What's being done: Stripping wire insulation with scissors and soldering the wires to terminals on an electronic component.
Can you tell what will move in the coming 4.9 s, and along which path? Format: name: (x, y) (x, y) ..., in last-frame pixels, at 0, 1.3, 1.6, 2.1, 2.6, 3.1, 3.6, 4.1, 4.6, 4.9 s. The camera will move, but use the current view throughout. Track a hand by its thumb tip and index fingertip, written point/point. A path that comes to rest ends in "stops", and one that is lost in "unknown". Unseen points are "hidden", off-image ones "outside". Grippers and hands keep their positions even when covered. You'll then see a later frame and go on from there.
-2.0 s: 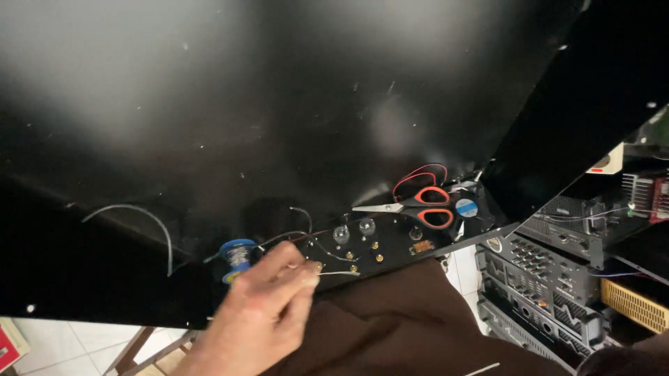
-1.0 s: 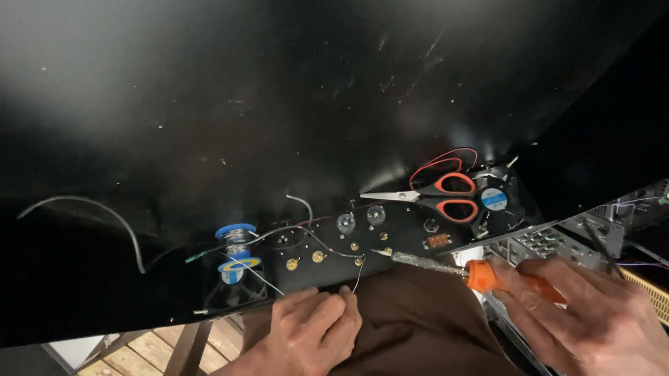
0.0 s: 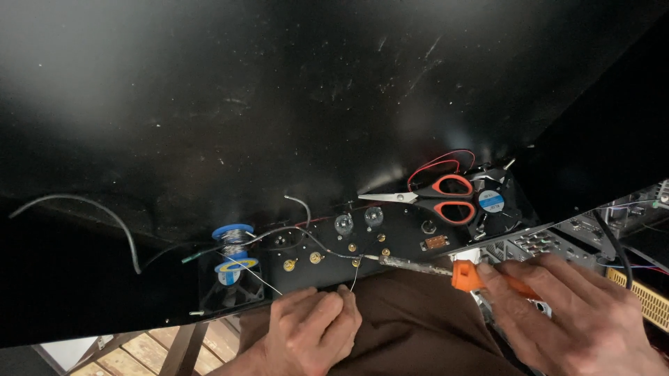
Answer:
right hand: (487, 286)/(479, 270) (485, 283)/(479, 271) (488, 284)/(482, 272) (486, 282)/(482, 272) (485, 281)/(480, 275) (484, 283)/(481, 279) (483, 279)/(482, 284) (483, 284)/(490, 282) (488, 293)/(492, 279) (487, 292)/(492, 275)

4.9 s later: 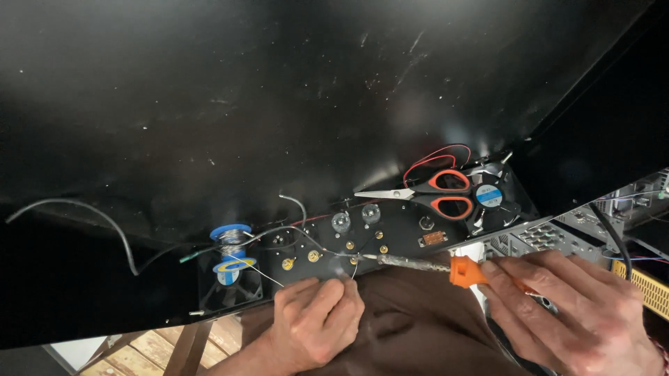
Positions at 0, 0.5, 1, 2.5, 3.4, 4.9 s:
left hand: (343, 275)/(338, 307) (346, 272)/(342, 299) (348, 274)/(348, 287) (344, 289)/(354, 273) (343, 281)/(350, 272) (341, 284)/(347, 277)
right hand: (482, 287)/(487, 269) (482, 283)/(487, 273) (484, 275)/(497, 282) (491, 280)/(504, 275) (483, 284)/(491, 278) (480, 280)/(486, 281)

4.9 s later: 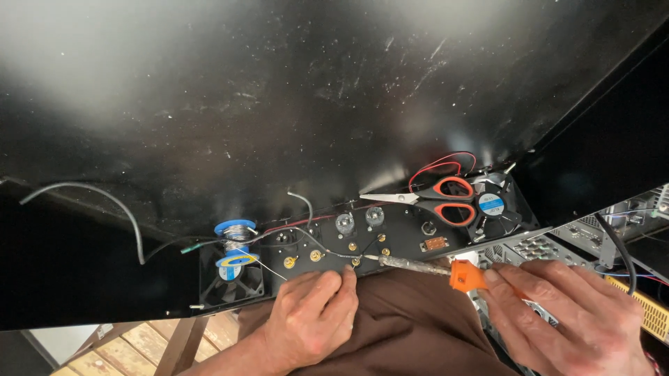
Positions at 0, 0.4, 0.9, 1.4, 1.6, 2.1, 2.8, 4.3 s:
orange-handled soldering iron: (464, 276) (481, 270) (441, 265) (425, 241) (421, 240) stops
silver solder wire: (354, 265) (356, 273) (311, 268) (305, 262) (303, 260) (306, 259) (308, 257) (314, 253)
left hand: (346, 282)/(352, 275) (341, 293)/(349, 280) (301, 276)/(295, 288) (295, 272)/(297, 269) (293, 271)/(296, 268) (296, 270)/(299, 267) (296, 267)/(300, 269) (305, 262)/(308, 261)
right hand: (484, 283)/(490, 284) (501, 285)/(507, 271) (461, 276)/(470, 272) (443, 251)/(448, 234) (438, 247)/(442, 234) stops

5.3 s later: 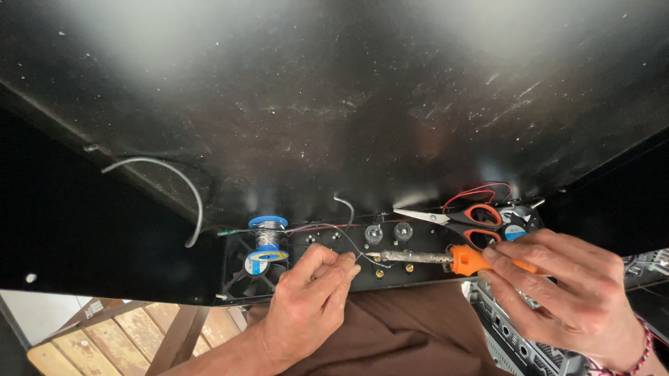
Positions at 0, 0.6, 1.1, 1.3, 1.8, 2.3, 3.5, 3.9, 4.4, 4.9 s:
left hand: (352, 267)/(353, 262) (332, 269)/(347, 264) (341, 266)/(347, 266) (340, 268)/(347, 268) (341, 270)/(350, 265) (341, 270)/(349, 266) (337, 270)/(344, 269) stops
right hand: (483, 269)/(491, 263) (485, 271)/(492, 263) (483, 273)/(490, 262) (485, 273)/(489, 262) (486, 275)/(493, 264) (485, 275)/(497, 268) (493, 270)/(493, 258) (489, 268)/(492, 261) (490, 275)/(491, 261) (493, 280)/(490, 265)

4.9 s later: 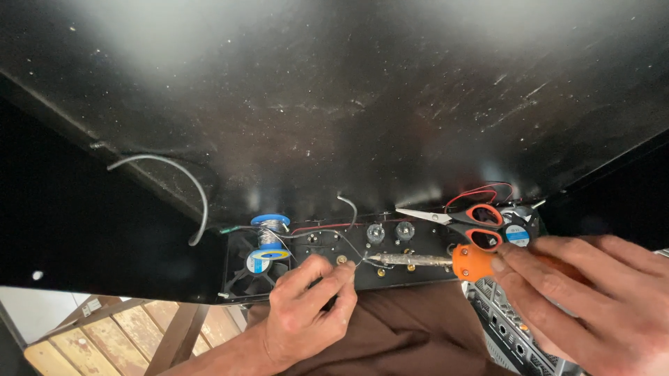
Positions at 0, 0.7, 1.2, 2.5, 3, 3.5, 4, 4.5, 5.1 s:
orange-handled soldering iron: (467, 262) (468, 260) (465, 259) (469, 256) (470, 255) (473, 257) (484, 253) (475, 259) (473, 257)
left hand: (346, 266)/(349, 267) (343, 265)/(351, 263) (345, 263)/(352, 261) (349, 261)/(353, 262) (350, 264)/(356, 257) stops
right hand: (502, 276)/(499, 262) (498, 272)/(508, 265) (493, 268)/(505, 262) (495, 266)/(507, 259) (497, 261)/(508, 263) (502, 260)/(507, 264) (510, 268)/(523, 262) (501, 267)/(509, 264) (503, 268)/(505, 262)

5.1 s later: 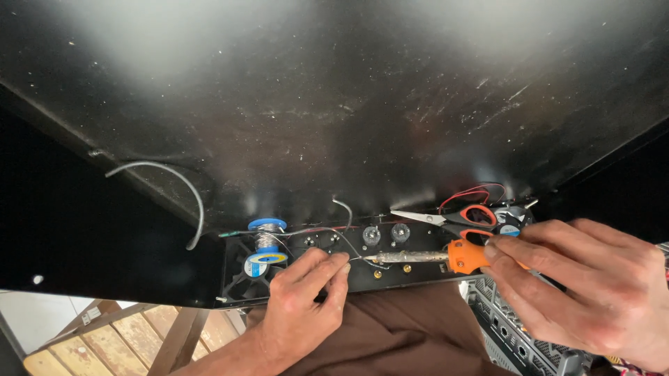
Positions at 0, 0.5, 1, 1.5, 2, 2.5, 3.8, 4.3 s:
orange-handled soldering iron: (462, 256) (475, 256) (453, 251) (442, 239) (447, 234) (456, 235) (425, 240) (484, 232)
silver solder wire: (353, 259) (350, 259) (332, 255) hidden hidden hidden (372, 287) (331, 260)
gray cable with green tip: (317, 230) (317, 230) (317, 230) (317, 230) (331, 269) (345, 255) (323, 216) (323, 216)
left hand: (342, 263)/(347, 257) (339, 261)/(345, 257) (314, 263)/(323, 253) (311, 255)/(296, 208) (349, 269)/(344, 251) (369, 260)/(356, 226) (361, 289)/(361, 252) (314, 263)/(319, 272)
right hand: (491, 266)/(492, 260) (506, 276)/(510, 257) (482, 267)/(481, 240) (438, 263)/(450, 267) (436, 267)/(428, 249) (405, 273)/(408, 259) (385, 280)/(388, 278) (504, 250)/(491, 199)

